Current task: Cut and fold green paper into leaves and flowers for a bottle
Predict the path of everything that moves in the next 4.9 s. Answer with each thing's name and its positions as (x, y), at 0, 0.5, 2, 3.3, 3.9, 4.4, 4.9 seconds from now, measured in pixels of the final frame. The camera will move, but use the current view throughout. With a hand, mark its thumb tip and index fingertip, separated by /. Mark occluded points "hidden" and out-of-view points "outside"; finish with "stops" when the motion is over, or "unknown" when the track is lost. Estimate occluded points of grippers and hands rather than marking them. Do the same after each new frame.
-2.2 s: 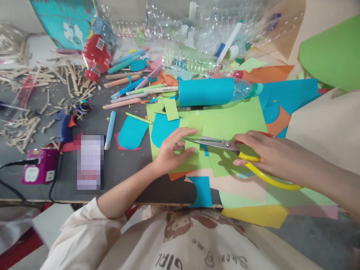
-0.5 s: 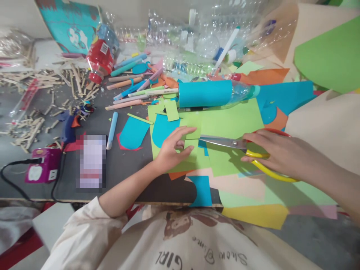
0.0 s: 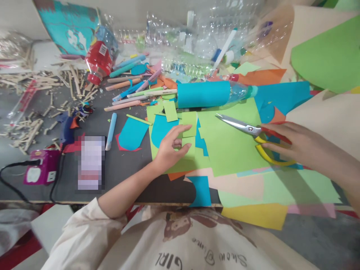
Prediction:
light green paper rectangle: (190, 130) (191, 134) (193, 139) (213, 123) stops
left hand: (188, 143)/(193, 128) (192, 145)/(195, 130) (185, 136)/(174, 125) (190, 143)/(192, 132) (144, 119)/(140, 111) (88, 123)/(68, 132) unknown
right hand: (262, 140)/(259, 128) (196, 135)/(199, 144) (193, 138)/(197, 139) (211, 118)/(216, 120) (204, 124)/(211, 125) (206, 122)/(206, 122) (207, 121)/(209, 126)

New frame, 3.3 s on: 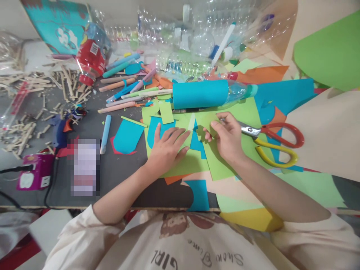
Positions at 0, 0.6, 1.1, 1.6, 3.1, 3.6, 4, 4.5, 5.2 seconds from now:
dark blue hot glue gun: (64, 126) (64, 126) (60, 125) hidden (155, 119) (156, 119) stops
light green paper rectangle: (210, 125) (207, 130) (208, 127) (209, 128) (205, 134) (205, 133) (206, 132) (208, 130) (210, 128)
left hand: (187, 146)/(190, 134) (137, 122)/(134, 114) (83, 126)/(61, 136) unknown
right hand: (208, 120)/(214, 122) (201, 126)/(208, 127) (202, 125)/(203, 124) (204, 124)/(207, 128) (194, 131)/(203, 139) (194, 131)/(201, 140) (195, 130)/(201, 138) (199, 126)/(203, 128) (201, 124)/(207, 123)

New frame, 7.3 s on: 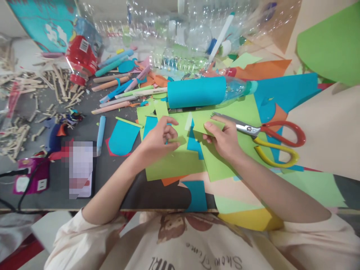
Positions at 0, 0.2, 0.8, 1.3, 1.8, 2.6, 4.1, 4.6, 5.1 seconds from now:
light green paper rectangle: (208, 126) (206, 128) (203, 135) (202, 136) (201, 136) (201, 136) (197, 136) (194, 137) (182, 148)
light green paper rectangle: (180, 135) (174, 128) (173, 133) (174, 134) (175, 134) (175, 134) (172, 124) (169, 122) (173, 125)
left hand: (177, 142)/(173, 130) (178, 130)/(166, 125) (179, 133)/(174, 143) (180, 135)/(173, 146) (180, 135)/(173, 146) (179, 135)/(173, 145) (187, 138)/(184, 145) (185, 136)/(179, 142) (180, 132)/(177, 137)
right hand: (199, 123)/(205, 123) (197, 125)/(205, 130) (192, 133)/(200, 142) (191, 136)/(200, 143) (190, 136)/(199, 144) (190, 136)/(199, 144) (191, 133)/(193, 148) (188, 141)/(192, 145) (181, 154)/(194, 155)

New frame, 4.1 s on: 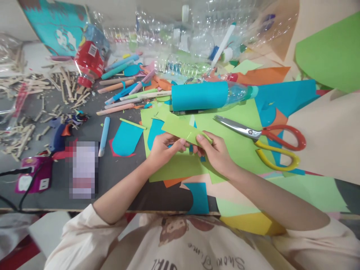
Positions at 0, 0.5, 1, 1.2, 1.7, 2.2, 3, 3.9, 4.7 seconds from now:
light green paper rectangle: (200, 138) (197, 138) (185, 150) (185, 150) (187, 155) (189, 149) stops
light green paper rectangle: (176, 125) (173, 123) (177, 126) (177, 126) (184, 133) (192, 124) (190, 128) (190, 127) (186, 124)
left hand: (190, 139)/(186, 146) (189, 137)/(181, 143) (184, 133)/(180, 138) (187, 135)/(181, 137) (192, 141)/(186, 142) (194, 144)/(180, 147) (193, 140)/(177, 147) (188, 140)/(178, 146) (184, 139)/(176, 145)
right hand: (195, 134)/(196, 149) (191, 142)/(195, 146) (184, 156)/(197, 157) (184, 155)/(197, 157) (185, 145)/(193, 149) (193, 136)/(199, 144) (185, 143)/(198, 148) (193, 136)/(199, 148) (195, 136)/(200, 142)

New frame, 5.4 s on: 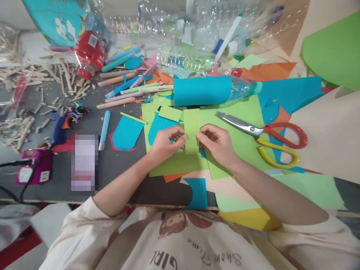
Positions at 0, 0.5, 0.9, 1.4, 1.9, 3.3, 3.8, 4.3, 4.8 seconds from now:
light green paper rectangle: (192, 143) (198, 140) (195, 143) (195, 141) (196, 142) (182, 142) (186, 146) (188, 146) (190, 148)
light green paper rectangle: (192, 121) (202, 114) (198, 117) (199, 116) (200, 116) (178, 115) (185, 122) (185, 121) (194, 127)
left hand: (190, 136)/(181, 141) (177, 118)/(171, 131) (183, 125)/(175, 128) (181, 123)/(175, 122) (184, 130)/(180, 121) (181, 129)/(168, 139) (190, 133)/(173, 143) (192, 133)/(176, 144) (194, 138)/(179, 149)
right hand: (192, 135)/(201, 140) (200, 128)/(207, 135) (196, 132)/(204, 138) (197, 131)/(204, 137) (198, 132)/(204, 137) (199, 129)/(205, 140) (197, 130)/(196, 131) (195, 131)/(200, 119) (190, 138)/(200, 145)

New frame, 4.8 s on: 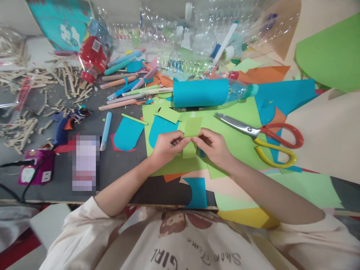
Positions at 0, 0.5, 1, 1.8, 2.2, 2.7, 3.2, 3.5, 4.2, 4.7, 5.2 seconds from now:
light green paper rectangle: (190, 148) (183, 140) (181, 148) (183, 146) (195, 142) (191, 153) (195, 151) (190, 137) (193, 131) (191, 135) (189, 133)
light green paper rectangle: (193, 127) (180, 117) (188, 129) (186, 122) (204, 117) (193, 131) (194, 129) (189, 119) (193, 126) (192, 132) (189, 130)
left hand: (193, 138)/(179, 149) (185, 129)/(171, 138) (181, 134)/(176, 139) (186, 132)/(174, 121) (181, 128)/(174, 120) (185, 142)/(194, 145) (186, 142)/(189, 146) (182, 136)/(182, 137) (188, 135)/(180, 139) (185, 134)/(183, 133) (186, 133)/(185, 127)
right hand: (189, 138)/(199, 145) (200, 126)/(198, 134) (208, 123)/(211, 141) (193, 136)/(198, 144) (195, 134)/(199, 137) (192, 139)/(200, 146) (192, 139)/(202, 145) (195, 135)/(195, 128) (187, 140)/(195, 136) (194, 132)/(199, 137) (192, 136)/(198, 136)

